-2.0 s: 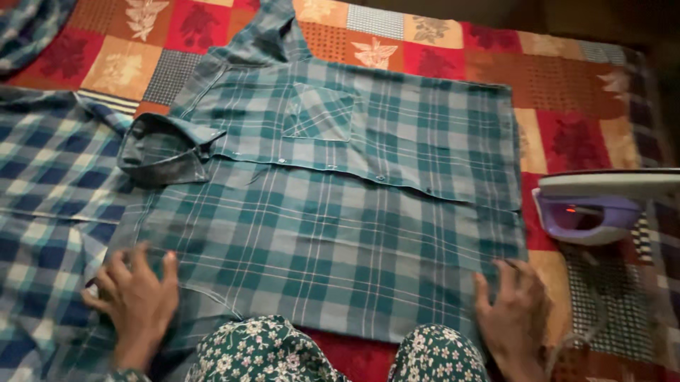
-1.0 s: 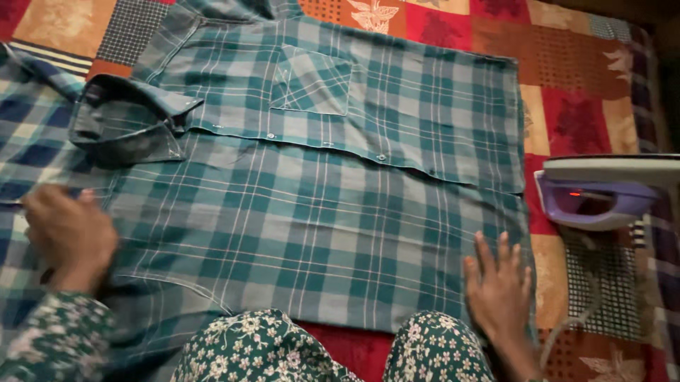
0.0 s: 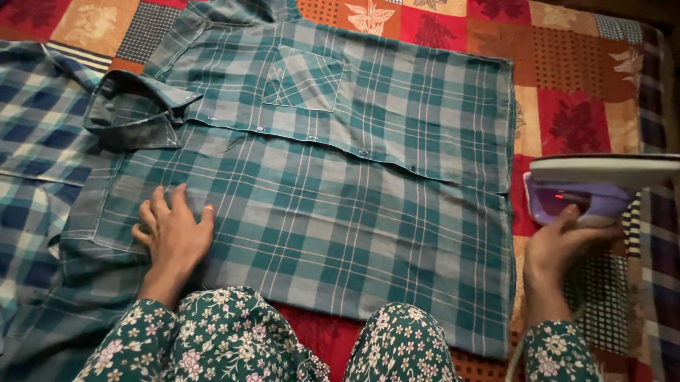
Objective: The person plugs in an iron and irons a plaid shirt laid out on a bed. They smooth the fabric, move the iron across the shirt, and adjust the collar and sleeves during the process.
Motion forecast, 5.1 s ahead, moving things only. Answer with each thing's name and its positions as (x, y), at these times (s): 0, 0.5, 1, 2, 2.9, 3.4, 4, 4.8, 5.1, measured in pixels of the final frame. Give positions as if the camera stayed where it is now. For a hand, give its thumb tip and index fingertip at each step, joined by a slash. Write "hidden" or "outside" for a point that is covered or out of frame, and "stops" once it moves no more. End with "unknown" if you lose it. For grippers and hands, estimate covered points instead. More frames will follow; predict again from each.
white and purple electric iron: (590, 189) (455, 166) (290, 194) (222, 191) (245, 166) (251, 145) (223, 201) (219, 185) (285, 200)
left hand: (210, 208)/(181, 185) (145, 216)/(114, 201) (109, 213)/(56, 211) (116, 207)/(98, 209) (127, 215)/(114, 215) (121, 219)/(104, 221) (123, 217)/(104, 215) (120, 219)/(102, 218) (122, 223)/(99, 219)
right hand: (567, 211)/(622, 233) (455, 170)/(484, 162) (263, 188)/(294, 174) (194, 188)/(229, 176) (219, 123)/(242, 141) (260, 85)/(263, 125) (193, 198)/(223, 184) (190, 173)/(222, 163) (261, 191)/(292, 182)

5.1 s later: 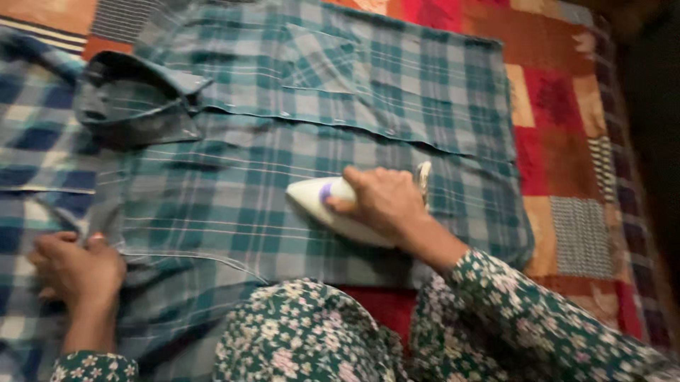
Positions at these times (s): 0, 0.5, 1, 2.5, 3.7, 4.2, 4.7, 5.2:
white and purple electric iron: (348, 209) (408, 214) (435, 187) (444, 205) (559, 209) (449, 183) (525, 197) (527, 252)
left hand: (98, 239)/(64, 237) (317, 224)/(270, 168) (307, 192)/(294, 168) (317, 197)/(302, 174) (389, 186)/(366, 154) (381, 174)/(359, 145) (375, 178)/(352, 150) (392, 257)/(374, 175)
right hand: (326, 202)/(354, 188) (393, 215)/(412, 195) (413, 178)/(435, 169) (443, 171)/(444, 185) (548, 178)/(564, 184) (436, 165)/(450, 167) (513, 176)/(527, 177) (515, 240)/(530, 238)

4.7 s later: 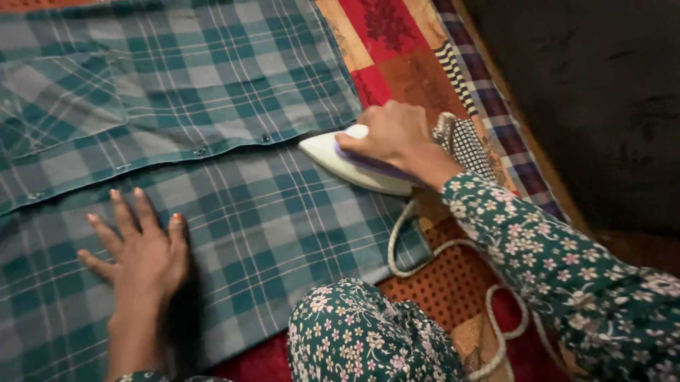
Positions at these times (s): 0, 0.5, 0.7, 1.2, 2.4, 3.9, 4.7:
white and purple electric iron: (363, 159) (371, 246) (371, 254) (328, 229) (231, 207) (224, 290) (379, 200)
left hand: (177, 218)/(136, 192) (231, 306)/(172, 215) (226, 324)/(168, 219) (224, 327)/(161, 221) (106, 266)/(69, 236) (127, 304)/(71, 242) (121, 304)/(64, 240)
right hand: (336, 143)/(360, 131) (344, 238)/(373, 214) (343, 249)/(375, 225) (298, 223)/(331, 202) (190, 191)/(235, 171) (221, 302)/(256, 257) (365, 206)/(382, 176)

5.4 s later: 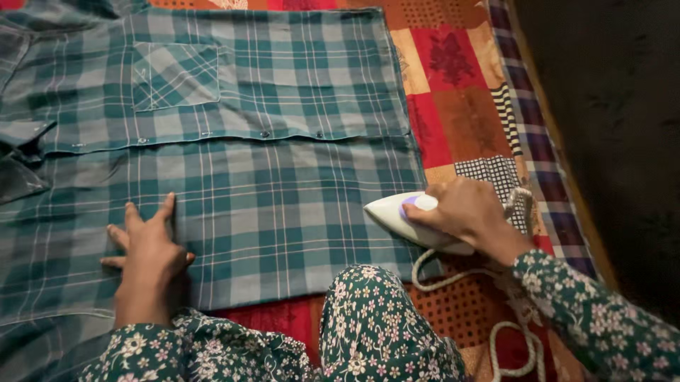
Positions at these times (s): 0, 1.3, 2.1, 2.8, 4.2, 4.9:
white and purple electric iron: (423, 220) (534, 127) (509, 148) stops
left hand: (193, 260)/(172, 196) (320, 226)/(338, 173) (380, 226)/(372, 207) (517, 360)/(511, 354) (609, 314)/(597, 291) outside
right hand: (406, 211)/(435, 198) (517, 144)/(517, 142) (506, 247)/(528, 241) outside outside (617, 83)/(642, 68)

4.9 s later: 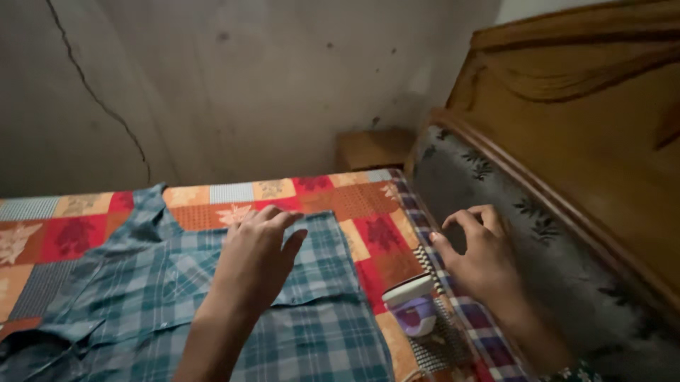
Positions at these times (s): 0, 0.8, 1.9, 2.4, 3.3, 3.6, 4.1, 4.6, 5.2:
white and purple electric iron: (412, 306) (422, 281) (194, 377) (140, 377) (116, 373) (110, 381) outside outside outside
left hand: (304, 232)/(298, 217) (233, 293)/(231, 284) outside (72, 379)/outside outside/(64, 380) outside outside outside outside
right hand: (439, 239)/(452, 228) (425, 290)/(449, 279) outside/(201, 357) outside/(138, 355) (85, 377)/(111, 352) outside/(103, 360) outside/(96, 362) outside/(70, 379) outside

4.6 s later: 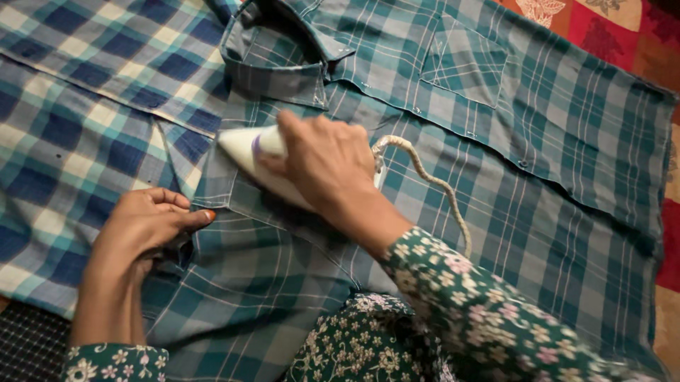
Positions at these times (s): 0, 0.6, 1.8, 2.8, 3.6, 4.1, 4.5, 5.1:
white and purple electric iron: (282, 162) (344, 218) (606, 293) outside (588, 148) (569, 104) (561, 61) (498, 34)
left hand: (211, 215)/(190, 207) (205, 217)/(186, 208) (414, 225)/(397, 172) (483, 237)/(470, 178) (439, 59)/(433, 34) (445, 55)/(431, 18) (426, 39)/(413, 4) outside
right hand: (256, 153)/(288, 134) (321, 221)/(351, 192) (598, 261)/(632, 265) outside (577, 138)/(597, 118) (557, 92)/(578, 73) (555, 26)/(580, 16) (486, 3)/outside

